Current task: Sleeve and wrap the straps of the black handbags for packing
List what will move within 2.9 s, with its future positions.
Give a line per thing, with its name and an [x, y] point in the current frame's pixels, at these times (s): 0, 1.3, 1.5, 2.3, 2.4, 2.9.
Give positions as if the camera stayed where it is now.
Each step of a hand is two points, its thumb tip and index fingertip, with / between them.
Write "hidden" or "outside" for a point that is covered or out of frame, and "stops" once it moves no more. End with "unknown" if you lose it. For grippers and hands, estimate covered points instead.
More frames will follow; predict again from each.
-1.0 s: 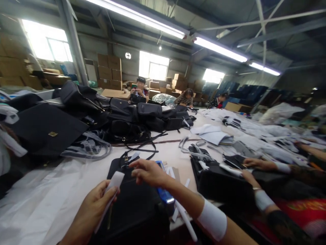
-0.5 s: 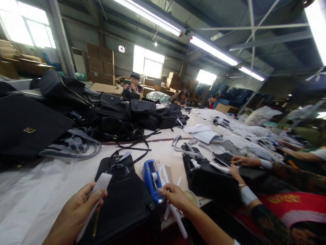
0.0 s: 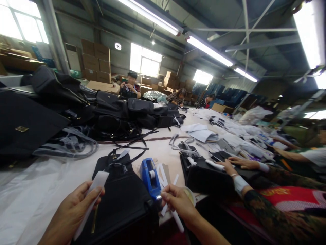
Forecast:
strap wrapped in white sleeve: [94, 195] [83, 199] [86, 197] [81, 193] [81, 193] [76, 198]
left hand: [105, 186]/[103, 185] [98, 181]/[101, 187] [97, 182]/[100, 188] [89, 180]/[94, 182] [87, 181]/[92, 183] [82, 192]/[91, 191]
right hand: [161, 192]/[164, 197] [88, 180]/[91, 177] [92, 181]/[94, 178] [99, 180]/[94, 173] [99, 180]/[93, 172] [93, 192]/[87, 182]

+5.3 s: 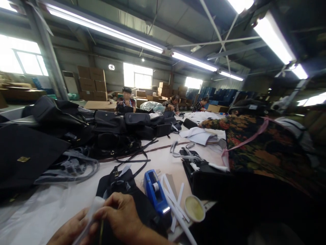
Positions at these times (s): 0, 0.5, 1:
strap wrapped in white sleeve: [91, 216] [89, 215] [71, 238]
right hand: [91, 213]/[101, 215] [86, 224]/[97, 203] [82, 225]/[78, 225]

